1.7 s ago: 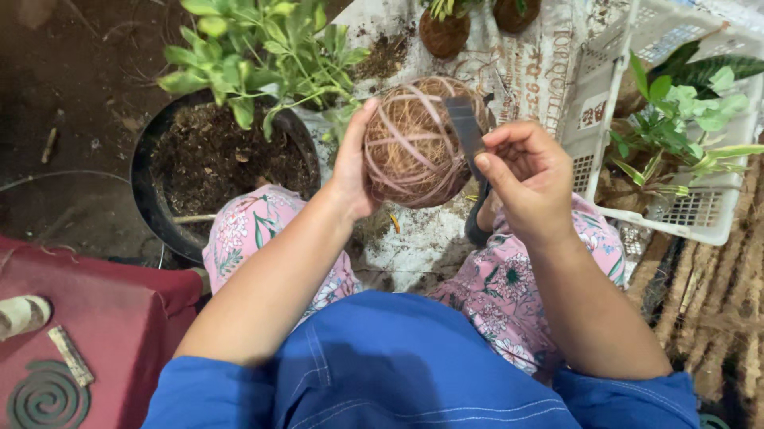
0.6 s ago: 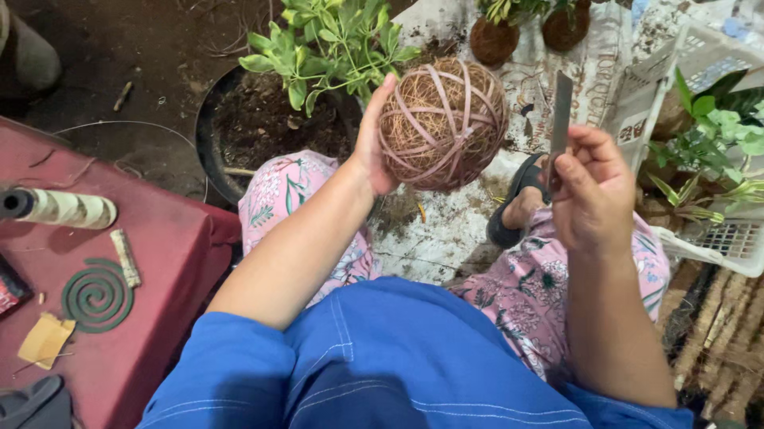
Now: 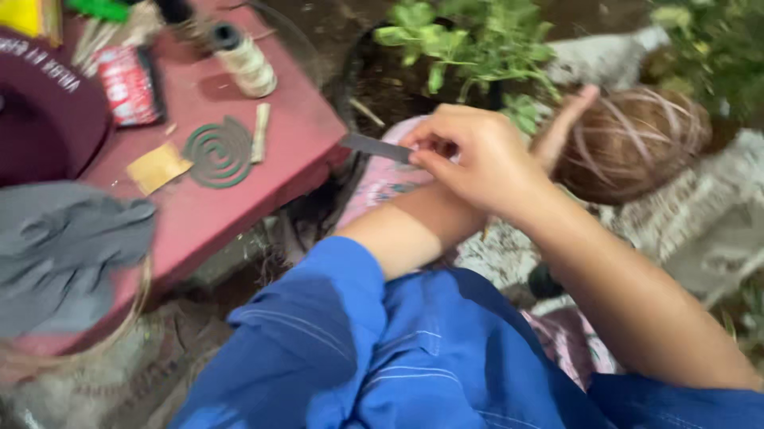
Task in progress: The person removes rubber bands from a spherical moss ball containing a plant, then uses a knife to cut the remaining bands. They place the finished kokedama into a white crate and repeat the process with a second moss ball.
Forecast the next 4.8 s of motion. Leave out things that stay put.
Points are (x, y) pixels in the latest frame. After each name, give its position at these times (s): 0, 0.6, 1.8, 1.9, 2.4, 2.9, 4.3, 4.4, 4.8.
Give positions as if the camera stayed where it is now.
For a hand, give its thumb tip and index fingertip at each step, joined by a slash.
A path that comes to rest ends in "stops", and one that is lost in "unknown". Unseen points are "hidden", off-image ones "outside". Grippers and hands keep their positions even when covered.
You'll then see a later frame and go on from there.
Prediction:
coir moss ball with leafy plant: (633, 143) (650, 150) (596, 190) (593, 193) (601, 192) (603, 200) (605, 181) (607, 174) (608, 152)
flat metal knife blade: (377, 148) (315, 139) (463, 115) stops
long pink rubber strip: (627, 133) (653, 144) (607, 203) (604, 207) (678, 205) (678, 209) (665, 202) (663, 200) (643, 195)
left hand: (564, 88)/(595, 108) (547, 73)/(584, 106) (595, 127)/(608, 169) (597, 128)/(609, 171) (602, 127)/(620, 176) (600, 135)/(617, 185) (598, 120)/(599, 157) (597, 113)/(601, 147) (577, 101)/(599, 124)
right hand: (421, 158)/(411, 140) (329, 131)/(312, 111) (675, 221)/(692, 218) (672, 225)/(689, 225) (684, 223)/(696, 219) (670, 235)/(669, 220) (640, 224)/(663, 220) (638, 210)/(662, 214) (636, 209)/(644, 210)

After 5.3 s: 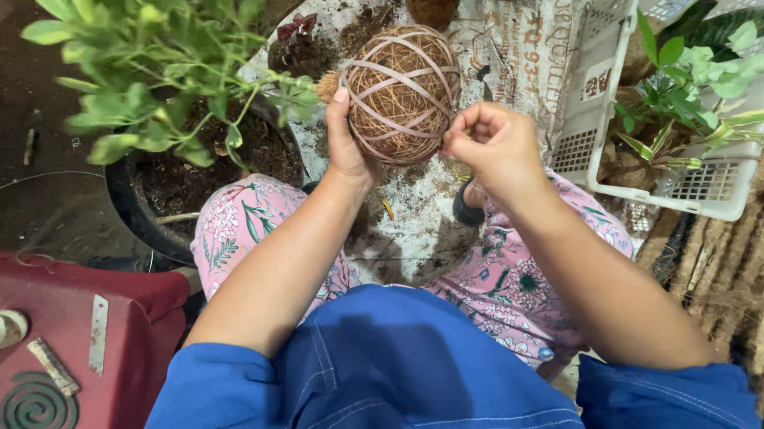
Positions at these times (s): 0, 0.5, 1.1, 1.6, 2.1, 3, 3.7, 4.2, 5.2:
coir moss ball with leafy plant: (401, 94) (408, 102) (395, 92) (420, 114) (427, 131) (414, 132) (406, 127) (400, 116) (430, 137)
long pink rubber strip: (446, 125) (452, 128) (436, 110) (457, 116) (628, 60) (459, 102) (459, 104) (476, 139) (496, 67)
left hand: (338, 90)/(374, 74) (353, 95)/(362, 67) (323, 84)/(376, 74) (349, 87)/(408, 84) (368, 96)/(408, 104) (353, 86)/(402, 90) (345, 84)/(381, 88) (334, 75)/(394, 75) (369, 83)/(424, 71)
right hand: (449, 139)/(452, 137) (457, 134)/(461, 141) (439, 200)/(435, 197) (517, 99)/(510, 107) outside/(747, 32) (472, 129)/(482, 110) (466, 101)/(473, 89) (502, 84)/(501, 85) (491, 63)/(487, 69)

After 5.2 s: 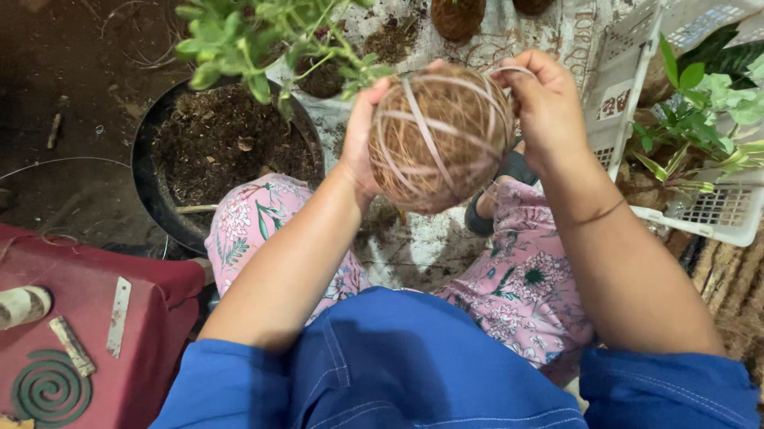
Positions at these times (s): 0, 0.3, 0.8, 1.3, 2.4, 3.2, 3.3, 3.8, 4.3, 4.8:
coir moss ball with leafy plant: (441, 138) (459, 178) (462, 178) (396, 101) (443, 142) (425, 122) (434, 129) (412, 92) (406, 90) (402, 86)
long pink rubber strip: (511, 74) (503, 63) (675, 37) (467, 116) (576, 88) (531, 67) (535, 62) (593, 121) (491, 139) (503, 136)
left hand: (385, 79)/(439, 71) (428, 111)/(470, 95) (431, 115)/(462, 113) (324, 72)/(360, 58) (393, 90)/(428, 84) (358, 70)/(405, 67) (373, 75)/(417, 67) (342, 60)/(384, 61) (329, 59)/(375, 54) (333, 49)/(389, 41)
right hand: (506, 69)/(502, 75) (523, 58)/(516, 71) (728, 14)/(701, 1) (470, 162)/(485, 92) (673, 10)/(634, 61) (507, 71)/(505, 81) (566, 18)/(554, 27) (557, 147)/(555, 140) (459, 143)/(464, 137) (499, 123)/(494, 130)

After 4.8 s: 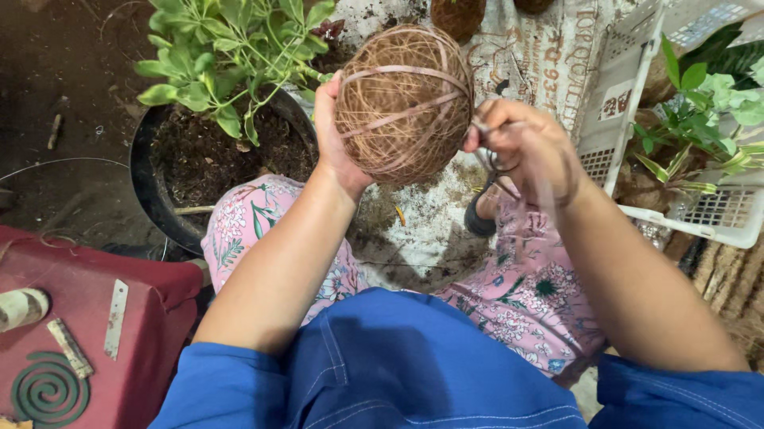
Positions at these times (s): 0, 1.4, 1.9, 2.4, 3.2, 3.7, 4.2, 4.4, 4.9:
coir moss ball with leafy plant: (402, 104) (401, 105) (402, 99) (408, 103) (409, 94) (419, 127) (428, 131) (419, 118) (408, 108)
long pink rubber strip: (501, 149) (531, 146) (495, 134) (500, 127) (502, 109) (548, 63) (557, 130) (561, 141) (440, 240)
left hand: (335, 71)/(389, 62) (333, 77)/(379, 76) (332, 75)/(382, 71) (334, 67)/(383, 64) (337, 70)/(390, 65) (357, 77)/(402, 74) (369, 88)/(399, 83) (357, 82)/(382, 73) (350, 84)/(366, 71)
right hand: (496, 137)/(492, 144) (515, 169)/(509, 125) (456, 152)/(465, 132) (468, 139)/(467, 144) (515, 108)/(508, 116) (578, 95)/(573, 120) (596, 105)/(588, 122) (565, 119)/(558, 141) (387, 204)/(387, 188)

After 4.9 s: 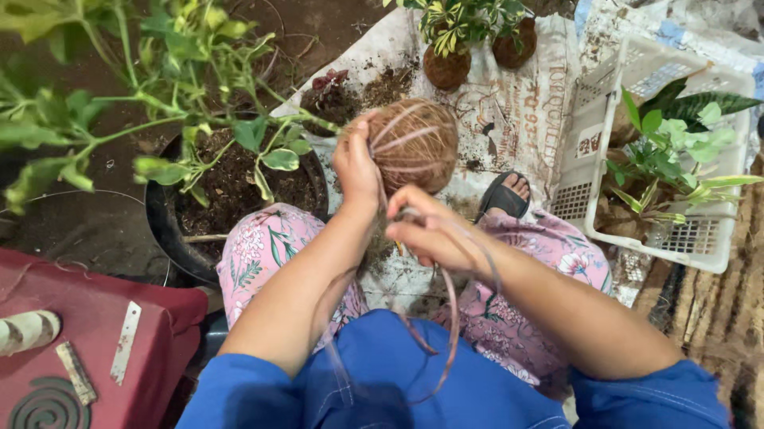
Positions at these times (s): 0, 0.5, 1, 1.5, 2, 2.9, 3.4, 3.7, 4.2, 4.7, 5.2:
coir moss ball with leafy plant: (412, 147) (375, 123) (429, 173) (433, 200) (438, 169) (451, 158) (457, 176) (453, 187) (437, 163) (408, 138) (360, 93)
long pink rubber strip: (444, 268) (567, 223) (519, 153) (478, 170) (451, 210) (509, 132) (523, 144) (522, 146) (504, 111) (449, 151) (537, 169)
left hand: (359, 126)/(374, 114) (316, 113)/(359, 99) (377, 124)/(409, 122) (419, 153)/(427, 145) (403, 144)/(417, 132) (419, 143)/(415, 128) (422, 154)/(423, 139) (422, 167)/(434, 149) (409, 144)/(403, 135) (374, 119)/(391, 121) (293, 91)/(341, 76)
right hand: (394, 234)/(393, 219) (468, 202)/(480, 174) (487, 153)/(462, 124) (427, 166)/(443, 164) (411, 188)/(431, 187) (482, 119)/(477, 107) (488, 120)/(473, 124) (480, 124)/(470, 131) (490, 108)/(484, 117) (448, 180)/(450, 195) (541, 155)/(539, 155)

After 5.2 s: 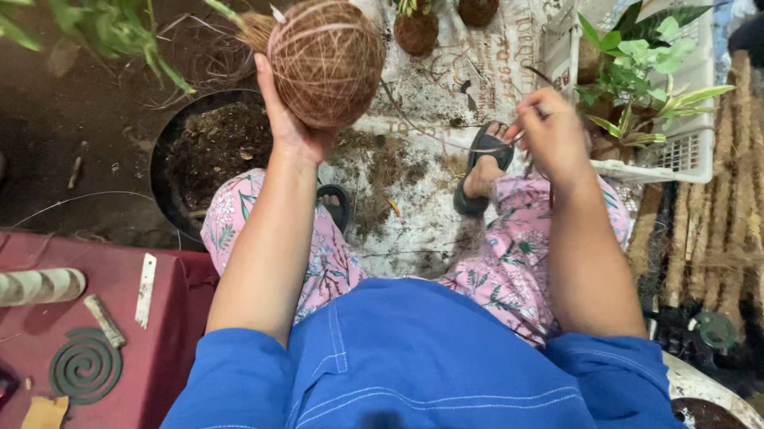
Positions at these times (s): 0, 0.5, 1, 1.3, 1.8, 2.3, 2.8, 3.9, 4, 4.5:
coir moss ball with leafy plant: (325, 63) (411, 123) (420, 139) (429, 153) (412, 115) (428, 138) (420, 135) (386, 147) (385, 147) (386, 139)
long pink rubber strip: (513, 125) (491, 154) (506, 152) (509, 137) (484, 173) (442, 281) (453, 206) (425, 219) stops
black pole stand with round base: (683, 322) (683, 322) (683, 322) (683, 322) (683, 322) (683, 322) (638, 261) (711, 188) (711, 187) (703, 188)
left hand: (253, 66)/(304, 48) (348, 90)/(396, 99) (357, 93)/(417, 109) (377, 103)/(424, 117) (360, 84)/(390, 74) (398, 131)/(419, 108) (380, 107)/(427, 113) (370, 117)/(403, 134) stops
right hand: (516, 110)/(515, 111) (445, 102)/(431, 95) (435, 101)/(421, 100) (434, 98)/(422, 96) (464, 142)/(479, 129) (562, 313)/(547, 290) (590, 281)/(595, 281) (700, 203)/(700, 211) (701, 205)/(701, 213) (685, 204)/(688, 218)

